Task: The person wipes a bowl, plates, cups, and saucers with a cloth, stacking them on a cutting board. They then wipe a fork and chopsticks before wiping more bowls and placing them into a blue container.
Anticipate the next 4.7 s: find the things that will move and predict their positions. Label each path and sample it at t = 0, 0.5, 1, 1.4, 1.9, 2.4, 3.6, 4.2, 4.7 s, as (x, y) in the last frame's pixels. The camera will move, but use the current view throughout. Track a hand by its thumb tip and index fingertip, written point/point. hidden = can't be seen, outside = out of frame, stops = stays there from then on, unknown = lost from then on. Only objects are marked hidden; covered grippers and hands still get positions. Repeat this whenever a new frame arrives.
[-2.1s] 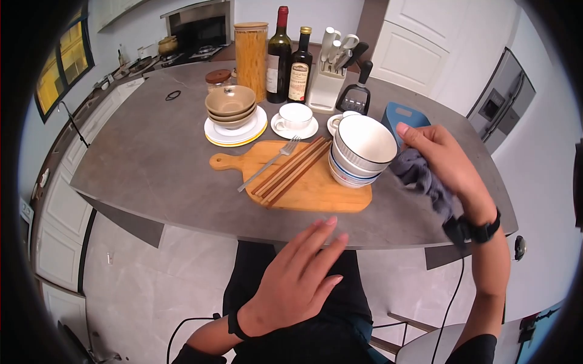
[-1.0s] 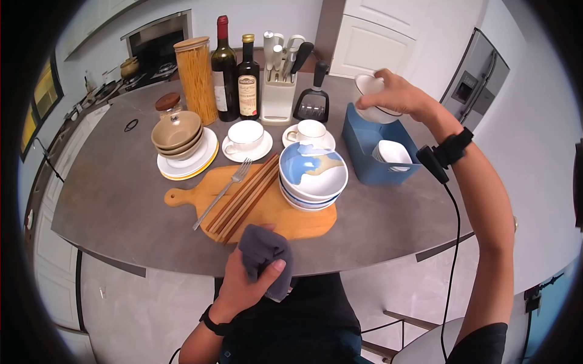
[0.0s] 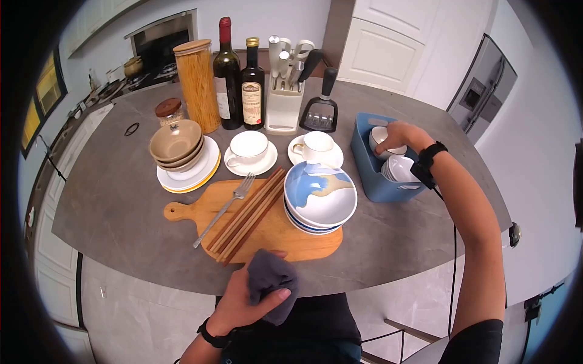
white ribbed bowl: (387, 143) (379, 151) stops
blue and white patterned bowl: (320, 194) (315, 193) (380, 114) (389, 134) (389, 141) (388, 139) (381, 146) (381, 146) hidden
white bowl with blue rim: (314, 227) (314, 227) (314, 227) (314, 227) (314, 227) (314, 227) (305, 205) (305, 205) (357, 127)
right hand: (376, 154)/(390, 139) (312, 230)/(304, 157) (361, 129)/(375, 91) (374, 139)/(393, 120) (370, 148)/(392, 132) (374, 144)/(389, 125) (314, 238)/(295, 176) (310, 242)/(292, 176) (340, 147)/(350, 104)

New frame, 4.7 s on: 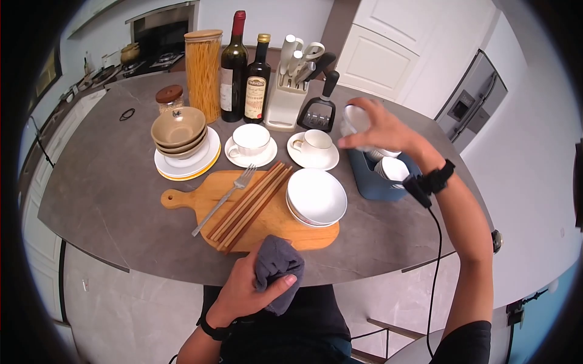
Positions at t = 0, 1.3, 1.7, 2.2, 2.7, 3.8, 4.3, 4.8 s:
white bowl with blue rim: (361, 127) (383, 140) (382, 140) (379, 145) (379, 145) (379, 145) (379, 145) hidden
white floral bowl: (316, 196) (316, 196) (316, 196) (309, 197) (313, 192) (386, 135) stops
white round bowl: hidden hidden hidden hidden (301, 214) (301, 214) (306, 200) (391, 123)
right hand: (343, 144)/(352, 106) (372, 152)/(385, 133) (372, 151)/(389, 127) (315, 239)/(295, 171) (316, 232)/(298, 164) (367, 139)/(389, 120) (308, 235)/(291, 176) (378, 124)/(392, 103)

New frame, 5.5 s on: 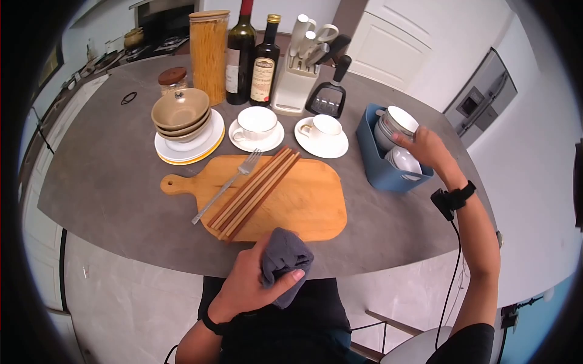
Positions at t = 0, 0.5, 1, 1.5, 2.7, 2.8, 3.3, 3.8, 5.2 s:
gray cloth: (287, 262) (288, 265) (284, 266) (285, 265) (377, 273) (394, 258) (383, 261) (382, 259) (323, 314)
white square dish: (405, 160) (397, 155) (397, 146) (397, 133) (329, 183) (329, 183) (329, 183) (339, 179) (326, 255)
stack of white square dishes: (394, 163) (397, 160) (400, 156) (405, 151) (321, 205) stops
left hand: (301, 274)/(291, 237) (302, 279)/(287, 239) (297, 280)/(285, 242) (298, 278)/(285, 241) (364, 317)/(349, 247) (362, 289)/(360, 251) (354, 245)/(359, 225) (336, 200)/(333, 197) (294, 293)/(315, 285)
right hand: (392, 132)/(415, 139) (385, 163)/(389, 164) (392, 168)/(391, 162) (387, 153)/(400, 127) (345, 286)/(380, 241) (389, 264)/(385, 237) (385, 264)/(378, 239) (400, 255)/(384, 236) (375, 272)/(315, 253)

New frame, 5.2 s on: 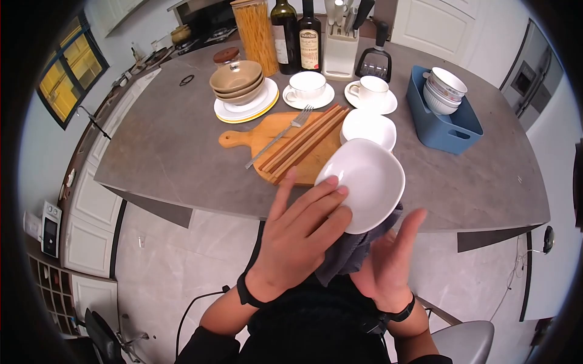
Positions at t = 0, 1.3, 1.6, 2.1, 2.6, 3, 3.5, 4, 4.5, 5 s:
gray cloth: (353, 249) (319, 259) (382, 233) (420, 206) (434, 174) (432, 167) (392, 173) (402, 161) (401, 194) (322, 186)
white square dish: (362, 185) (299, 219) (302, 172) (318, 156) (313, 158) (304, 159) stops
white square dish: (369, 128) (369, 128) (369, 128) (369, 128) (369, 128) (369, 128) (371, 129) (371, 125) (323, 208) (322, 217)
bunch of wooden chopsticks: (303, 142) (303, 142) (303, 142) (303, 142) (303, 142) (289, 135) (283, 137) stops
left hand: (326, 221)/(347, 212) (305, 261)/(294, 187) (294, 174)/(303, 156) (301, 167)/(289, 134) (289, 164)/(277, 137) (277, 165)/(277, 152) (309, 194)/(317, 174) (305, 190)/(313, 174) (246, 206)/(320, 169) (294, 215)/(311, 171)
right hand: (409, 205)/(352, 184) (305, 283)/(310, 245) (366, 245)/(362, 218) (408, 210)/(410, 190) (427, 172)/(436, 153) (435, 153)/(425, 149) (378, 159)/(376, 145) (395, 151)/(386, 133) (388, 172)/(406, 153) (346, 220)/(322, 182)

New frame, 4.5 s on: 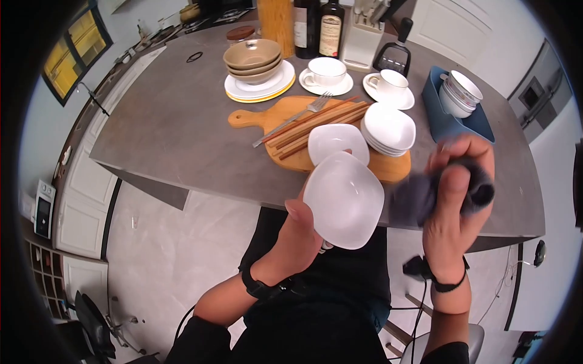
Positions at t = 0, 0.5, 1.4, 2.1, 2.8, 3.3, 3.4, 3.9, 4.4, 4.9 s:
gray cloth: (439, 193) (351, 177) (386, 286) (368, 212) (376, 217) (371, 229) (371, 230) (369, 231) (415, 186) (410, 179)
white square dish: (338, 146) (338, 146) (338, 146) (338, 146) (347, 174) (343, 173) (342, 173) stops
white square dish: (343, 200) (344, 209) (314, 193) (336, 141) (345, 151) (340, 149) (341, 149) (339, 146) stops
left hand: (274, 193)/(344, 159) (329, 207)/(336, 160) (284, 184)/(303, 151) (337, 154)/(322, 115) (353, 185)/(329, 125) (344, 179)/(327, 124) (341, 178)/(329, 119) (336, 180)/(323, 122) (331, 180)/(325, 119) (309, 172)/(318, 134)
right hand: (431, 170)/(445, 152) (370, 214)/(355, 172) (381, 270)/(373, 272) (379, 165)/(360, 150) (381, 184)/(378, 167) (368, 197)/(360, 179) (367, 196)/(359, 181) (371, 198)/(361, 181) (415, 157)/(413, 140) (403, 154)/(404, 145)

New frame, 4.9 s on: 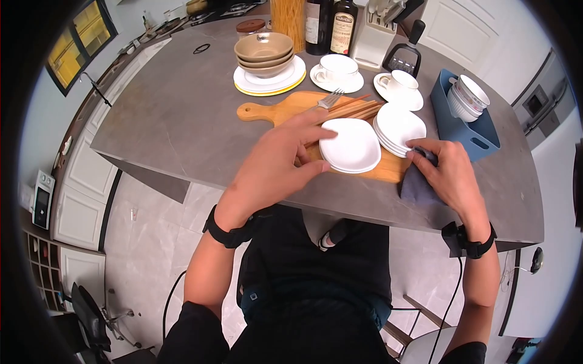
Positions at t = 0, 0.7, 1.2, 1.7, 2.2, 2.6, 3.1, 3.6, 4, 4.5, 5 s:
gray cloth: (420, 180) (409, 200) (427, 176) (393, 213) (384, 191) (382, 243) (395, 199) (390, 204) (425, 193) (421, 170) (403, 215)
white square dish: (401, 126) (399, 143) (385, 199) (369, 189) (379, 190) (350, 172) (352, 132) (355, 142) (354, 142) (354, 142) hidden
white square dish: hidden hidden (410, 130) (410, 130) (410, 130) (410, 130) (410, 130) (410, 130) (410, 130) (412, 130) (358, 160)
left hand: (323, 168)/(333, 131) (337, 153)/(371, 141) (354, 170)/(382, 165) (337, 169)/(365, 166) (361, 179)/(367, 137) (317, 154)/(334, 127) (337, 126)/(340, 105) (337, 136)/(334, 114) (332, 129)/(330, 107) (344, 150)/(343, 122) (308, 114)/(367, 143)
right hand: (415, 155)/(415, 146) (423, 184)/(424, 167) (431, 172)/(453, 157) (386, 246)/(385, 211) (386, 204)/(388, 168) (379, 246)/(377, 218) (382, 182)/(382, 148) (376, 190)/(382, 152) (415, 160)/(419, 148) (420, 149)/(420, 143) (396, 201)/(401, 181)

